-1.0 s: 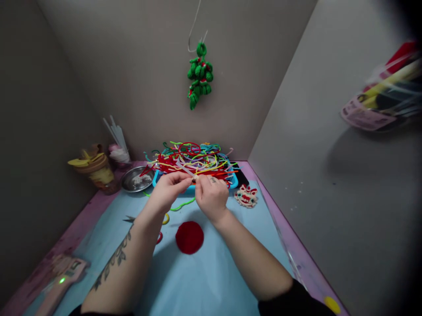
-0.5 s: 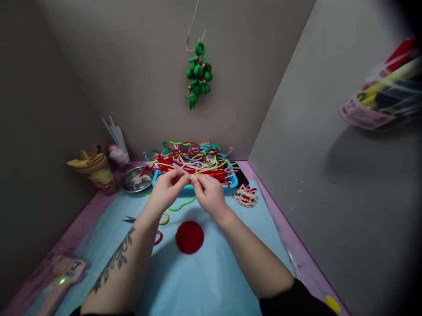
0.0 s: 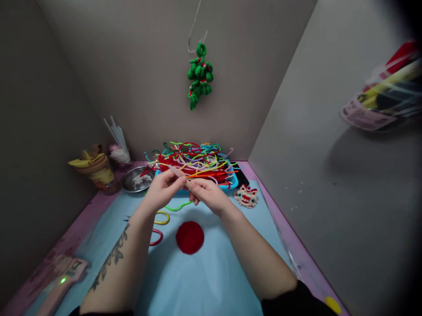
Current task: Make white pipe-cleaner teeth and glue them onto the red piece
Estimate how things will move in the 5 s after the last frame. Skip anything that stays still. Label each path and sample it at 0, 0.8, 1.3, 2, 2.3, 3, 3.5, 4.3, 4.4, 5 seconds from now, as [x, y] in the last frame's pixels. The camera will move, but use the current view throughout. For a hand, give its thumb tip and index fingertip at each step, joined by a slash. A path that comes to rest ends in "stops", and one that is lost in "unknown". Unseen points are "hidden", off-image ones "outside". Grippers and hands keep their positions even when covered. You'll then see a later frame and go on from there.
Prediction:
white pipe cleaner: [188, 181] [195, 181] [199, 179] [197, 200] [198, 191] [197, 180] [198, 180] [195, 205] [194, 204] [195, 183]
translucent glue stick: [189, 182] [196, 185] [198, 177] [197, 200] [198, 191] [197, 180] [197, 179] [196, 208] [197, 209] [196, 186]
left hand: [187, 179]/[186, 182] [189, 181]/[191, 182] [197, 182]/[198, 180] [191, 183]/[190, 186] [191, 184]/[192, 183] [194, 184]/[194, 184] [197, 183]/[195, 184] [188, 193]/[188, 194] [188, 193]/[188, 194] [189, 183]/[191, 184]
right hand: [189, 185]/[185, 192] [196, 184]/[196, 192] [202, 181]/[200, 182] [192, 185]/[186, 197] [194, 184]/[199, 198] [198, 180]/[199, 191] [200, 184]/[200, 186] [189, 192]/[184, 207] [189, 193]/[188, 208] [196, 185]/[198, 195]

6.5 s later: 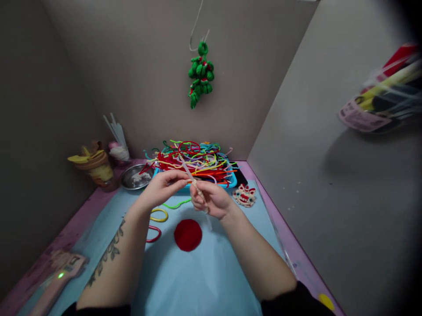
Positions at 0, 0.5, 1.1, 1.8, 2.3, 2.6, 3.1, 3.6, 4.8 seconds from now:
white pipe cleaner: [195, 186] [195, 178] [195, 176] [195, 202] [194, 195] [193, 193] [193, 181] [196, 179] [196, 196]
translucent glue stick: [196, 190] [195, 178] [195, 175] [195, 202] [195, 199] [195, 198] [194, 184] [195, 177] [197, 199]
left hand: [189, 182]/[191, 181] [191, 181]/[191, 183] [196, 179]/[195, 179] [188, 184]/[187, 188] [189, 185]/[188, 186] [189, 188]/[187, 192] [189, 186]/[192, 185] [193, 186]/[194, 186] [187, 185]/[190, 187]
right hand: [194, 183]/[195, 192] [196, 178]/[196, 189] [198, 180]/[198, 180] [190, 189]/[184, 201] [189, 187]/[186, 199] [189, 188]/[186, 199] [193, 185]/[193, 192] [198, 181]/[197, 183] [191, 187]/[191, 199]

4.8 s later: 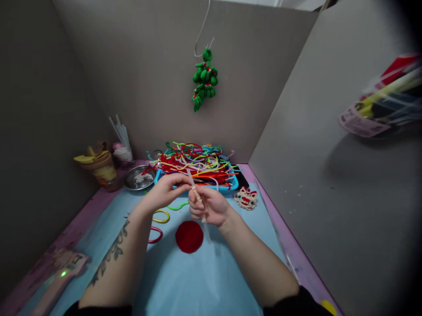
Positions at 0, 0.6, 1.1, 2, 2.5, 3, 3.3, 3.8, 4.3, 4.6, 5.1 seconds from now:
white pipe cleaner: [198, 197] [196, 182] [201, 179] [189, 176] [191, 178] [189, 186] [195, 178] [191, 183] [194, 194] [194, 184] [194, 184]
translucent glue stick: [199, 200] [197, 184] [200, 178] [187, 175] [189, 177] [191, 190] [195, 178] [192, 184] [195, 196] [194, 184] [194, 184]
left hand: [190, 186]/[193, 188] [190, 184]/[192, 187] [202, 184]/[199, 186] [177, 168]/[177, 170] [181, 169]/[179, 172] [186, 179]/[184, 180] [190, 173]/[186, 179] [190, 178]/[188, 177] [191, 182]/[190, 183] [193, 178]/[192, 181] [193, 178]/[191, 178]
right hand: [193, 189]/[194, 200] [198, 186]/[198, 194] [203, 182]/[204, 185] [202, 182]/[200, 184] [197, 189]/[196, 190] [191, 192]/[190, 202] [201, 185]/[199, 188] [194, 189]/[193, 197] [190, 193]/[191, 203] [194, 190]/[193, 196] [192, 188]/[191, 197]

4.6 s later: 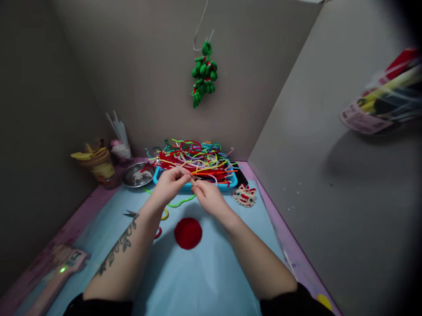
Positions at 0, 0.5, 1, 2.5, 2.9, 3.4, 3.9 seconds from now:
white pipe cleaner: [193, 181] [192, 181] [195, 189] [192, 173] [187, 172] stops
translucent glue stick: [193, 181] [192, 181] [195, 189] [192, 173] [187, 172] stops
left hand: [192, 175]/[191, 178] [192, 175]/[190, 176] [190, 174]/[188, 176] [178, 165]/[178, 171] [172, 164]/[173, 164] [170, 163]/[171, 170] [170, 163]/[170, 171]
right hand: [193, 187]/[192, 193] [191, 185]/[190, 194] [191, 188]/[191, 196] [207, 178]/[205, 181] [205, 177]/[205, 190] [206, 178]/[207, 182] [207, 177]/[205, 180]

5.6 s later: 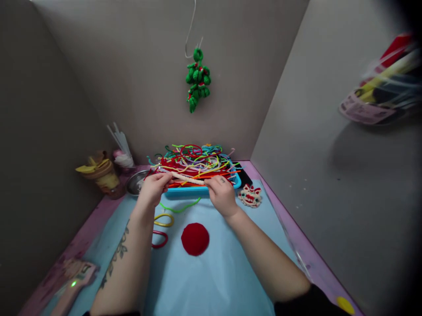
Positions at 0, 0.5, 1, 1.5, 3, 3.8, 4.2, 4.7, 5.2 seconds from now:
white pipe cleaner: [188, 179] [186, 177] [186, 178] [183, 178] [187, 180] [193, 181] [195, 171] [189, 175] [190, 175]
translucent glue stick: [188, 179] [186, 177] [186, 178] [183, 178] [187, 180] [193, 181] [192, 171] [187, 174] [188, 174]
left hand: [174, 174]/[173, 179] [170, 171]/[168, 179] [169, 171]/[169, 177] [168, 171]/[167, 178] [173, 175]/[168, 183] [171, 175]/[170, 185] [174, 176]/[175, 176] [168, 172]/[169, 167] [168, 170]/[166, 169]
right hand: [209, 184]/[203, 184] [206, 182]/[202, 183] [205, 185]/[203, 187] [206, 184]/[203, 185] [203, 187]/[200, 186] [208, 188]/[200, 187] [214, 175]/[214, 175] [210, 177]/[211, 177] [212, 179]/[211, 178]

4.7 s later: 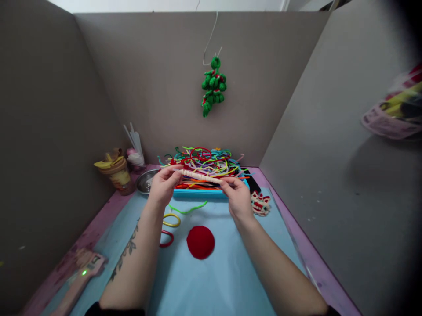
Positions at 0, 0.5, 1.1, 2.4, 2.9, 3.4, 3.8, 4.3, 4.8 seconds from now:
white pipe cleaner: [200, 176] [201, 177] [202, 182] [194, 183] [195, 181] [196, 184] [198, 176] [195, 188] [193, 187]
translucent glue stick: [198, 176] [199, 176] [201, 182] [192, 181] [193, 179] [194, 183] [196, 174] [192, 185] [190, 184]
right hand: [221, 181]/[221, 181] [223, 183]/[221, 182] [224, 189]/[218, 189] [210, 194]/[208, 201] [208, 191]/[208, 197] [211, 194]/[207, 188] [212, 188]/[209, 195] [207, 196]/[212, 206] [207, 197]/[211, 207]

